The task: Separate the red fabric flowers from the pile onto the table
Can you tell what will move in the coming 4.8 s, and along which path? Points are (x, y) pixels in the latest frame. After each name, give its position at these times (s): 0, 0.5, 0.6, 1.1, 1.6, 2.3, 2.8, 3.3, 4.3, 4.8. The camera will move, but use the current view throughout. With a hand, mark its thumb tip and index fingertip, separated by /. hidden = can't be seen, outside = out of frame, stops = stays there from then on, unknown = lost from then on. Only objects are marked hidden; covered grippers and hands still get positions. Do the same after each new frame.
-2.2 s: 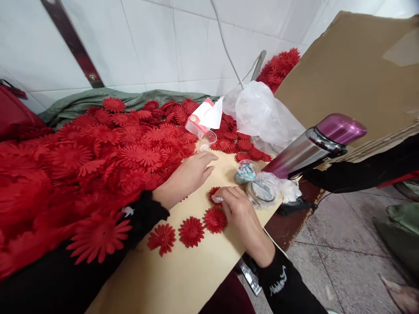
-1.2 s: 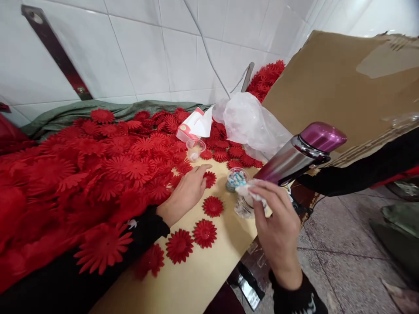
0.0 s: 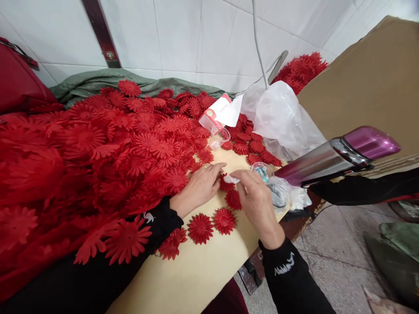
white tissue: (230, 179) (274, 171) (280, 174) (232, 213) (226, 225) (248, 226) (230, 235) (248, 219) (256, 173) (227, 188)
left hand: (216, 178)/(225, 167) (212, 174)/(224, 166) (214, 176)/(226, 169) (214, 179)/(230, 172) (214, 179)/(228, 173) (215, 179)/(231, 172) (191, 255)/(191, 259) (190, 205)/(186, 205) (230, 203)/(222, 166) (227, 203)/(225, 169)
right hand: (238, 180)/(227, 179) (284, 173)/(275, 166) (288, 180)/(281, 171) (243, 218)/(231, 214) (237, 230)/(226, 223) (247, 227)/(243, 218) (235, 234)/(223, 226) (251, 221)/(241, 213) (258, 173)/(248, 170) (233, 186)/(222, 188)

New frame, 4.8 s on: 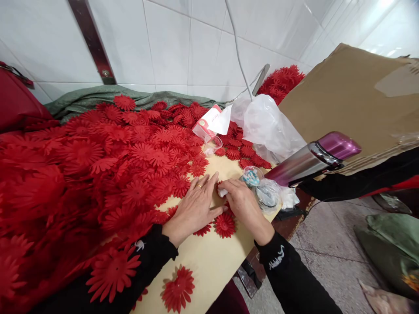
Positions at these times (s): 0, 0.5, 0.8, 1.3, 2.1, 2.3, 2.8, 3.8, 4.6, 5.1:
white tissue: (223, 192) (242, 152) hidden hidden (218, 181) (220, 185) (249, 193) (244, 193) (233, 190) (229, 172)
red fabric flower: (222, 188) (222, 188) (222, 188) (215, 200) (213, 184) (213, 185) (217, 187) (218, 189) (217, 191) (214, 189)
red fabric flower: hidden (233, 154) (233, 152) (230, 195) stops
left hand: (224, 206)/(220, 174) (223, 203)/(218, 177) (223, 202)/(218, 178) (227, 202)/(219, 202) (213, 192)/(214, 171) (213, 193)/(214, 172) (218, 186)/(222, 175) (223, 196)/(227, 186) (223, 197)/(224, 188) (208, 183)/(213, 180)
right hand: (228, 190)/(218, 193) (234, 151)/(238, 153) (234, 156)/(237, 149) (229, 160)/(230, 165) (217, 184)/(212, 187) (219, 185)/(214, 192) (250, 197)/(247, 195) (249, 198)/(241, 194) (238, 192)/(230, 191) (240, 191)/(230, 184)

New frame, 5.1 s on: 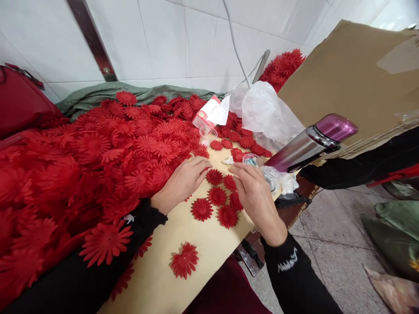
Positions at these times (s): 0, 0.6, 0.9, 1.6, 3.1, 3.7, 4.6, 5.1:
ruffled red fabric flower: (185, 260) (184, 259) (204, 230) (219, 242) (210, 239) stops
red fabric flower: (214, 177) (213, 171) (208, 185) hidden hidden hidden hidden hidden
red fabric flower: hidden hidden hidden hidden (186, 172) (188, 166) (192, 168) (194, 161)
left hand: (208, 171)/(213, 168) (209, 171)/(212, 166) (205, 185)/(209, 178) (214, 246)/(223, 253) (181, 170)/(182, 174) (182, 167)/(183, 168) (178, 169)/(180, 166) (190, 176)/(185, 161)
right hand: (238, 176)/(228, 171) (182, 277)/(177, 260) (212, 239)/(201, 234) (223, 191)/(217, 181) (184, 174)/(180, 168) (178, 174)/(181, 156) (181, 165)/(191, 170) (198, 147)/(188, 157)

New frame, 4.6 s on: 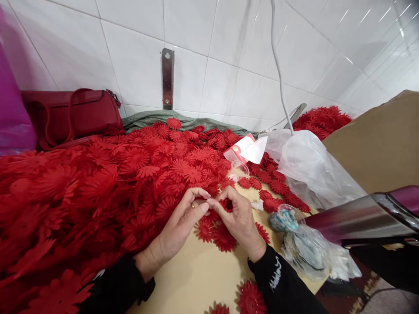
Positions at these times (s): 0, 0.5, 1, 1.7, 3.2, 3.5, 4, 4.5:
ruffled red fabric flower: (219, 310) (219, 310) (219, 310) (233, 263) stops
red fabric flower: (221, 205) (225, 197) hidden hidden hidden hidden hidden hidden
layered red fabric flower: hidden hidden hidden hidden hidden outside outside (339, 155)
left hand: (206, 203)/(208, 199) (218, 214)/(214, 194) (206, 203)/(205, 192) (206, 208)/(210, 191) (202, 193)/(212, 190) (204, 193)/(214, 193) stops
right hand: (209, 198)/(218, 207) (235, 184)/(218, 190) (245, 257)/(251, 214) (231, 249)/(240, 223) unknown

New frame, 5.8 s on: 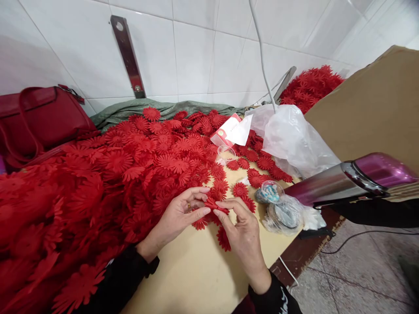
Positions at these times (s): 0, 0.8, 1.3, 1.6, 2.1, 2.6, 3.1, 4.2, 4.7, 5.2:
layered red fabric flower: (215, 205) (212, 208) (211, 210) (212, 206) (208, 209) (209, 207) (208, 205) (209, 200) (208, 200) (203, 199)
left hand: (210, 208)/(209, 193) (210, 209)/(209, 208) (209, 210)/(207, 213) (210, 207)/(208, 207) (206, 205)/(203, 208) (210, 206)/(207, 208) (203, 203)/(201, 209) (200, 198)/(199, 201) (208, 203)/(209, 206) (206, 203)/(200, 208)
right hand: (216, 209)/(214, 205) (218, 206)/(212, 210) (217, 207)/(211, 206) (215, 210)/(213, 204) (209, 209)/(208, 205) (212, 208)/(210, 204) (214, 206)/(210, 207) (214, 205)/(220, 191) (212, 205)/(221, 195) (208, 207)/(207, 203)

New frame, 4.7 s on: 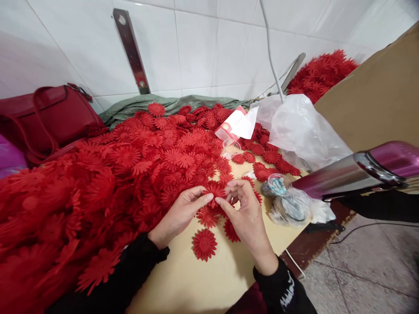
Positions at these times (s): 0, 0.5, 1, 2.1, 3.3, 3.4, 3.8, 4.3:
layered red fabric flower: (214, 192) (209, 192) (217, 191) (237, 188) (230, 185) (246, 180) (221, 186) (216, 195)
thin red fabric flower: hidden hidden hidden (194, 185) (207, 190) (178, 183) (189, 195) hidden
left hand: (214, 195)/(215, 198) (212, 195)/(206, 201) (216, 198)/(212, 202) (199, 183)/(195, 175) (207, 192)/(204, 182) (189, 181)/(182, 169) (200, 194)/(193, 176) (215, 190)/(215, 195)
right hand: (218, 197)/(227, 187) (214, 199)/(213, 195) (221, 195)/(221, 197) (241, 191)/(247, 183) (240, 186)/(238, 188) (242, 182)/(239, 182) (225, 189)/(226, 170) (214, 209)/(221, 189)

